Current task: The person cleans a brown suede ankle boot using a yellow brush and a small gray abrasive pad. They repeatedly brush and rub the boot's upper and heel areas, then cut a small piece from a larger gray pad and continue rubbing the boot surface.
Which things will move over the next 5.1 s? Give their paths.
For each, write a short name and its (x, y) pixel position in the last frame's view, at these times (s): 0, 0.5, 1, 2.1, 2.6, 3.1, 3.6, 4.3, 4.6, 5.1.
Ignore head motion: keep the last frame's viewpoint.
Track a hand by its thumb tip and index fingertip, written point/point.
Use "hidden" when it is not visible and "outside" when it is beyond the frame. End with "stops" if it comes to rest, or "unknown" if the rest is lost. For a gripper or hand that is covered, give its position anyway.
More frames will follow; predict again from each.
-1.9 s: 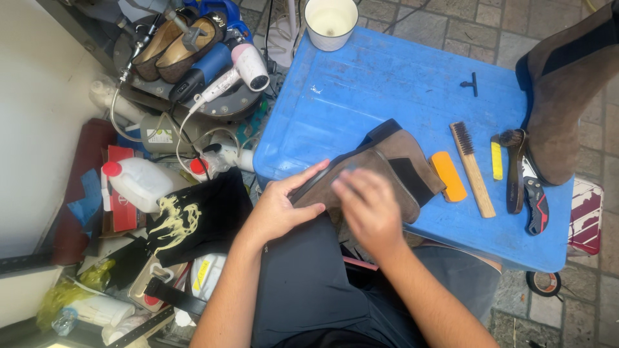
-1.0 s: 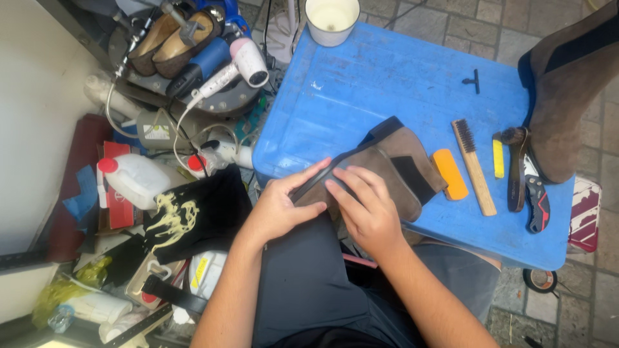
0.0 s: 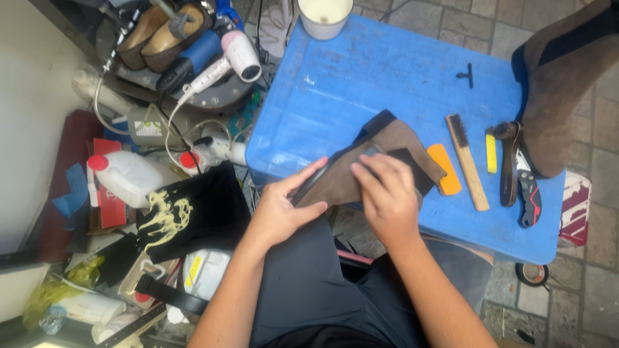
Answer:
brown suede ankle boot: (364, 166) (365, 169) (369, 169) (361, 170) (359, 166) (374, 173) (372, 179) stops
small gray abrasive pad: (370, 154) (359, 164) (343, 177) (355, 162) (386, 162) (393, 161) (391, 144) (392, 141) (381, 149) (383, 147)
left hand: (324, 209)/(324, 161) (324, 210)/(323, 162) (325, 210)/(326, 162) (324, 212)/(324, 164) (333, 217)/(323, 168) (355, 205)/(340, 178) (360, 128)/(358, 100) (358, 125)/(355, 96) stops
right hand: (356, 191)/(347, 176) (358, 188)/(347, 172) (357, 189)/(347, 174) (361, 182)/(354, 165) (395, 168)/(392, 158) (399, 169)/(397, 158) (393, 166)/(380, 153) (390, 165)/(379, 154) stops

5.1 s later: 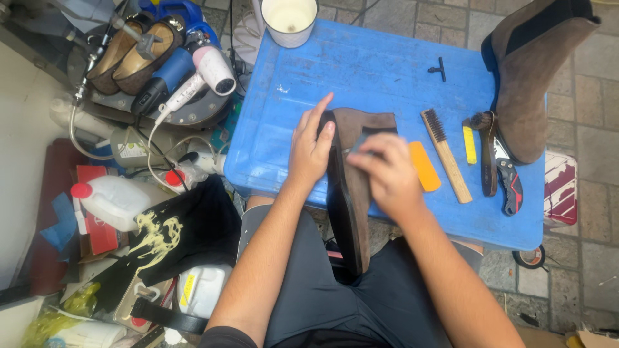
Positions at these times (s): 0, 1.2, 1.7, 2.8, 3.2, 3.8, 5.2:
brown suede ankle boot: (354, 178) (355, 176) (353, 172) (354, 171) (351, 174) (352, 175) (342, 173)
small gray abrasive pad: (360, 145) (355, 149) (375, 134) (383, 156) (377, 153) (361, 167) (351, 171)
right hand: (366, 160)/(355, 151) (362, 160)/(350, 154) (377, 161)/(362, 151) (380, 178)/(368, 163) (384, 170)/(374, 156) (371, 185)/(361, 174) (354, 184)/(347, 170)

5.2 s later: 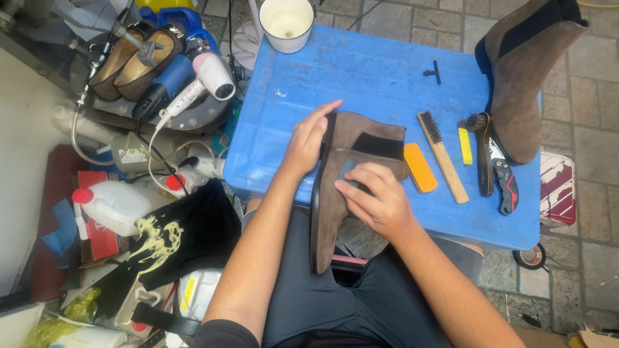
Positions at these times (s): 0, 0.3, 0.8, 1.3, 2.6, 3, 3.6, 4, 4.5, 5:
brown suede ankle boot: (340, 174) (341, 172) (340, 177) (346, 175) (351, 165) (348, 163) (350, 165) stops
small gray abrasive pad: (349, 172) (352, 160) (349, 169) (383, 150) hidden hidden hidden hidden hidden hidden
yellow brush: (420, 167) (420, 167) (420, 167) (420, 167) (365, 187) (358, 188) (366, 174) (376, 159) (383, 168) (398, 162)
left hand: (324, 116)/(338, 100) (323, 117)/(337, 101) (323, 119)/(337, 102) (319, 118)/(333, 102) (345, 206)/(323, 202) stops
right hand: (352, 184)/(345, 171) (352, 183)/(346, 169) (356, 176)/(352, 165) (376, 169)/(374, 156) (366, 193)/(375, 183) (358, 190)/(366, 185) (367, 171)/(379, 170) (365, 167)/(377, 165) (374, 167)/(388, 165) (385, 165)/(398, 165)

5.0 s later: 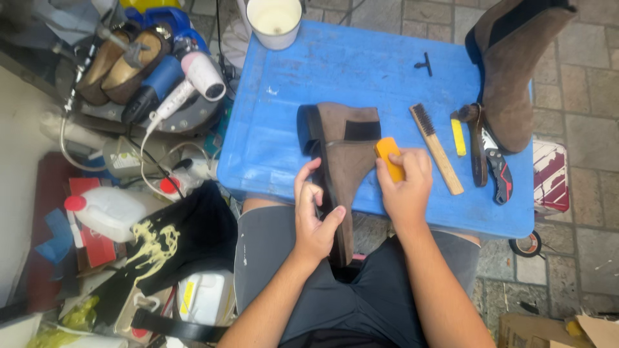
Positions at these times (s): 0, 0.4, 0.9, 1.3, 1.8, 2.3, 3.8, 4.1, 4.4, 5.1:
brown suede ankle boot: (343, 167) (342, 168) (332, 167) (316, 151) (316, 158) (348, 136) (366, 122) (347, 143) (337, 157) (333, 170)
small gray abrasive pad: hidden hidden hidden (226, 145) (237, 142) (302, 82) (387, 220) (382, 213) (392, 196) (357, 170)
yellow brush: (391, 159) (412, 169) (418, 174) stops
left hand: (341, 207)/(320, 204) (295, 155)/(293, 153) (297, 98)/(286, 101) (236, 126)/(234, 136) (245, 134)/(245, 138) (322, 84)/(312, 88) (373, 163)/(321, 120) (343, 178)/(297, 124) (342, 187)/(304, 145) (323, 203)/(324, 142)
right hand: (379, 163)/(392, 162) (402, 173)/(416, 165) (366, 250)/(342, 230) (379, 216)/(394, 174) (380, 207)/(396, 173) (344, 222)/(381, 187) (397, 214)/(398, 214) (398, 209)/(399, 209) (394, 196)/(402, 191) (360, 177)/(358, 168)

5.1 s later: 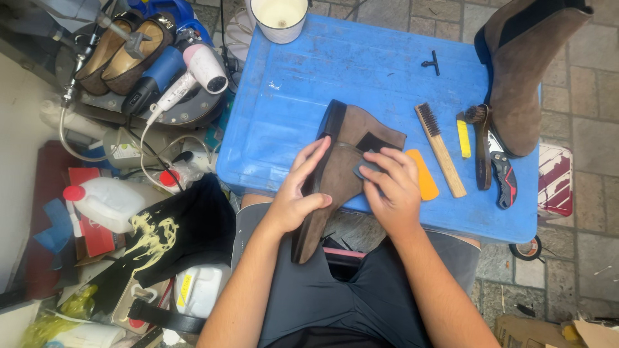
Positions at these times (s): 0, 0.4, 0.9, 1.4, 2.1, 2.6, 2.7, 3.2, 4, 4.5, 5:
brown suede ankle boot: (339, 170) (342, 169) (339, 166) (337, 168) (335, 166) (338, 165) (339, 166) (341, 167) (339, 169) (358, 177) (357, 179)
small gray abrasive pad: (363, 171) (375, 164) (362, 162) (362, 161) (357, 182) (359, 188) (357, 167) (368, 171) (346, 145) (377, 158) (367, 150)
left hand: (327, 203)/(330, 141) (321, 190)/(340, 135) (322, 189)/(337, 135) (321, 191)/(336, 135) (318, 191)/(334, 135) (322, 190)/(336, 134) (322, 190)/(338, 134) (325, 191)/(339, 136) (325, 191)/(339, 137) (361, 205)/(343, 150) (362, 207)/(343, 151)
right hand: (365, 178)/(364, 168) (370, 173)/(374, 165) (360, 175)/(353, 160) (361, 173)/(354, 161) (363, 187)/(353, 176) (363, 194)/(356, 184) (362, 182)/(356, 171) (375, 181)/(366, 173) (353, 160)/(348, 150) (383, 167)/(381, 159) (371, 168)/(361, 160)

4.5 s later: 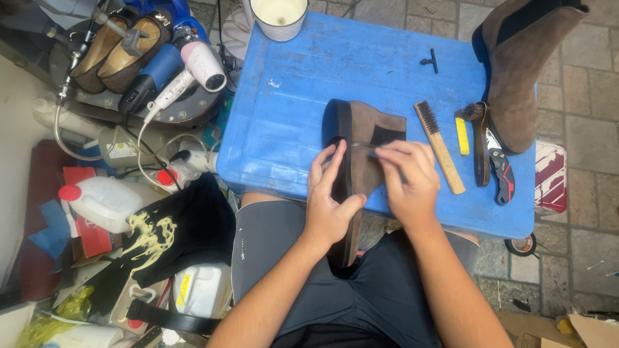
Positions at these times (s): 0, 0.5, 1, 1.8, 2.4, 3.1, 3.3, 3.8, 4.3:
small gray abrasive pad: (377, 152) (367, 144) (363, 143) (373, 137) (372, 138) (375, 142) (374, 138) (373, 138) (362, 154)
right hand: (383, 161)/(381, 153) (370, 162)/(361, 154) (370, 163)/(358, 154) (373, 159)/(362, 150) (372, 161)/(361, 153) (373, 157)/(362, 149) (373, 157)/(362, 149) (372, 155)/(360, 148) (368, 163)/(357, 155)

